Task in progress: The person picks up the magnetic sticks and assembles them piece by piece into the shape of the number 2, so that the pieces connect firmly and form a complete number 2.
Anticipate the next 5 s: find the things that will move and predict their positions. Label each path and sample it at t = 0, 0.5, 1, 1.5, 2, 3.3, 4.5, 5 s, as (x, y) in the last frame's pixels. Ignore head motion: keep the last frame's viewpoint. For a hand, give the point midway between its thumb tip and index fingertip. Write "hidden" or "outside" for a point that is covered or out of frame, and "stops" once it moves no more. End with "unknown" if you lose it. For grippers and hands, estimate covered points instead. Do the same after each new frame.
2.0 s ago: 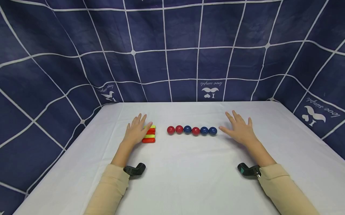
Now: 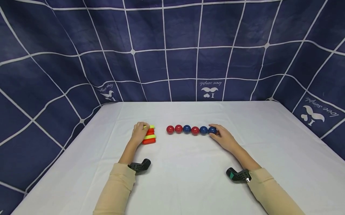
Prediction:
yellow magnetic stick: (149, 127) (150, 121) (182, 129) (189, 140) stops
blue magnetic ball: (212, 130) (213, 130) (214, 130) (214, 131) (203, 140) stops
left hand: (145, 126) (149, 120) (181, 129) (189, 141) (190, 143) (191, 142) (171, 125) (171, 128)
right hand: (209, 131) (209, 131) (210, 132) (210, 131) (199, 138) (197, 142) stops

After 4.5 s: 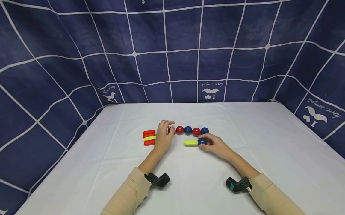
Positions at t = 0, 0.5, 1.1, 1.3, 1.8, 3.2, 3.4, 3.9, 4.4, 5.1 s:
red magnetic ball: (172, 131) (172, 131) (171, 131) (178, 134) (183, 141) (179, 141) stops
left hand: (172, 126) (172, 129) (174, 131) (180, 135) (184, 142) (176, 132) (166, 128) (147, 129) (148, 131) (143, 126)

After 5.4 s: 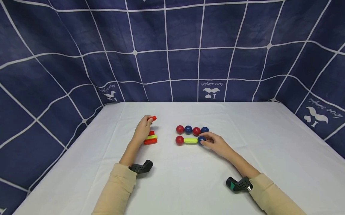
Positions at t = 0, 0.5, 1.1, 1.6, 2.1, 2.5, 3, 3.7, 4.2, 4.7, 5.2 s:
red magnetic stick: (152, 119) (177, 125) (196, 151) (200, 154) stops
left hand: (150, 119) (178, 126) (196, 151) (200, 155) (200, 153) (201, 153) (194, 144) (163, 125) (182, 130) (178, 130) (175, 130)

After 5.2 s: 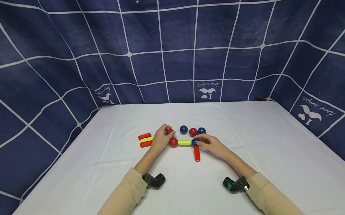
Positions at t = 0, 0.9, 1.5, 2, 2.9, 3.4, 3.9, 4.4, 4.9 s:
red magnetic ball: (170, 132) (190, 158) (197, 164) stops
left hand: (171, 131) (192, 161) (198, 169) (199, 168) (200, 166) (188, 151) (155, 131) (143, 134) (144, 136)

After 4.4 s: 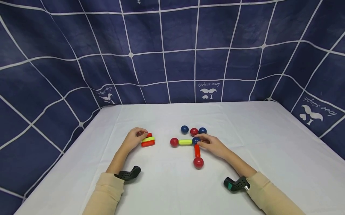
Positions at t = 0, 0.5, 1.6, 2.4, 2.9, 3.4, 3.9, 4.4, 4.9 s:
red magnetic stick: (148, 136) (147, 136) (180, 146) (188, 163) stops
left hand: (144, 134) (145, 136) (181, 148) (189, 166) (191, 166) (192, 167) (185, 149) (184, 126) (184, 131)

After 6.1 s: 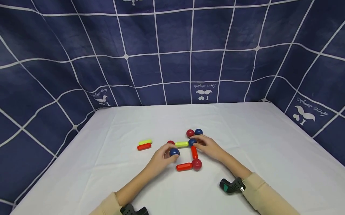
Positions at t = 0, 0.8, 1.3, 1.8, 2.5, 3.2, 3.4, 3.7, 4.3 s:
blue magnetic ball: (174, 153) (172, 163) stops
left hand: (176, 154) (174, 166) (174, 167) (174, 164) (175, 165) (175, 163) (172, 157) (153, 143) (146, 143)
right hand: (190, 143) (192, 156) (192, 170) (192, 167) (190, 164) stops

